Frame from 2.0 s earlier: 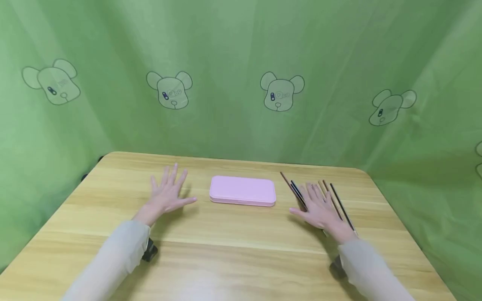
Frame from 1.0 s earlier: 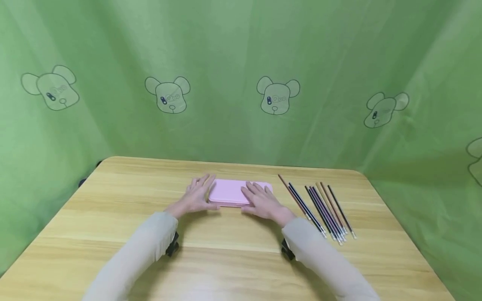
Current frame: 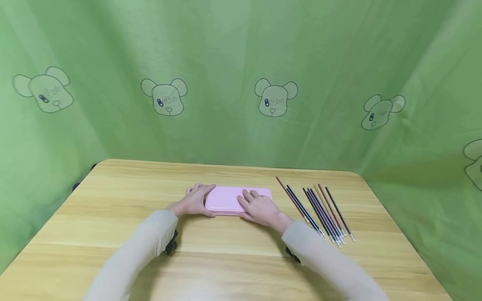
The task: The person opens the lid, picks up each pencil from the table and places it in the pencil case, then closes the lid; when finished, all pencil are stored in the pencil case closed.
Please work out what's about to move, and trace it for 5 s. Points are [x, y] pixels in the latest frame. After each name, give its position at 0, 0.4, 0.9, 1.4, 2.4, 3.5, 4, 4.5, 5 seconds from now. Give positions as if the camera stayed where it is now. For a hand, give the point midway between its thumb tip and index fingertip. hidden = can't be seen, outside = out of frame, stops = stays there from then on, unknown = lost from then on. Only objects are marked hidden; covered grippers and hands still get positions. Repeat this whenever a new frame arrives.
left hand: [228, 199] [228, 199] [228, 197] [228, 198] [221, 193] [219, 193] [223, 197] stops
right hand: [251, 205] [251, 202] [254, 201] [253, 202] [278, 173] [277, 187] [276, 189] [275, 189] [274, 191]

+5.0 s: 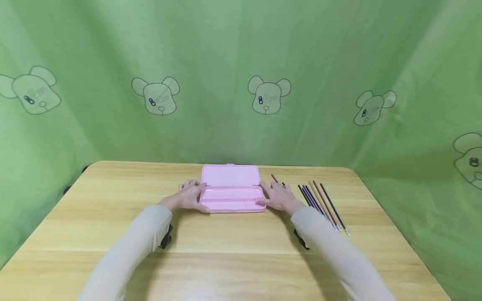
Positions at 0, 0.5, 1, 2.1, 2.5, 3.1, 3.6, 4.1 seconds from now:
red pencil: [276, 181] [281, 188] [287, 195] [286, 191] [275, 183] [240, 195] [231, 199] [229, 201]
right hand: [269, 189] [279, 178] [296, 195] [297, 191] [289, 185] [259, 194] [251, 196] [250, 199]

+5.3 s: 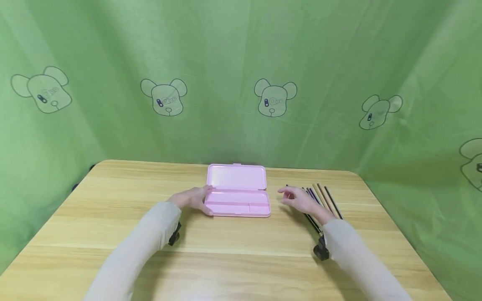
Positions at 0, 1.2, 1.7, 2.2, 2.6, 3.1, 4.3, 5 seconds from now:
dark green pencil: [307, 217] [299, 206] [299, 207] [296, 207] [288, 195] [270, 192] [236, 198] [233, 200]
right hand: [291, 195] [308, 205] [308, 206] [306, 205] [298, 194] [280, 193] [248, 197] [245, 198]

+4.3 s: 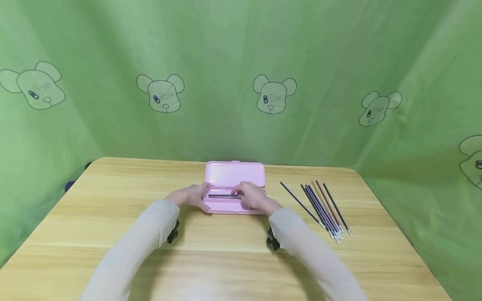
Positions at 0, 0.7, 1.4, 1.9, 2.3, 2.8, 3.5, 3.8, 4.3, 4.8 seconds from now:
dark blue pencil: [302, 205] [302, 205] [302, 205] [302, 205] [302, 205] [301, 202] [297, 200] [297, 199] [291, 193] [273, 189]
right hand: [247, 195] [243, 196] [249, 192] [270, 191] [288, 194] [303, 196] [304, 200] [304, 199] [299, 192] [283, 190]

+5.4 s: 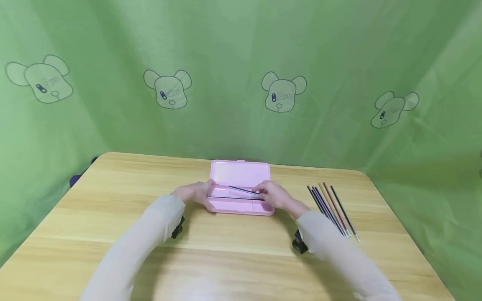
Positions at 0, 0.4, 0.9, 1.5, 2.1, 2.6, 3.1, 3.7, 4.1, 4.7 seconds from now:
dark blue pencil: [255, 192] [244, 192] [240, 194] stops
right hand: [267, 192] [255, 193] [251, 193] [249, 193] [252, 192] [269, 187] [288, 191] [315, 193] [322, 198] [320, 201]

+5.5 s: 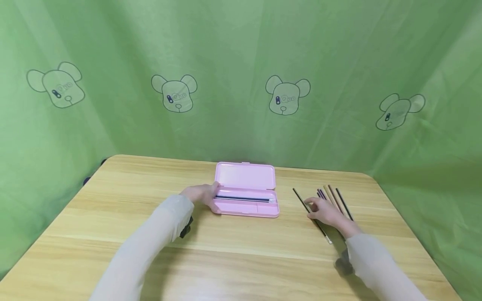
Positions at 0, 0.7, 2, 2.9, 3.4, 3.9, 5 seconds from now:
black pencil: [312, 216] [308, 208] [265, 192] [243, 195] stops
right hand: [317, 208] [315, 204] [276, 192] [255, 194] [256, 194] [256, 195] [270, 191]

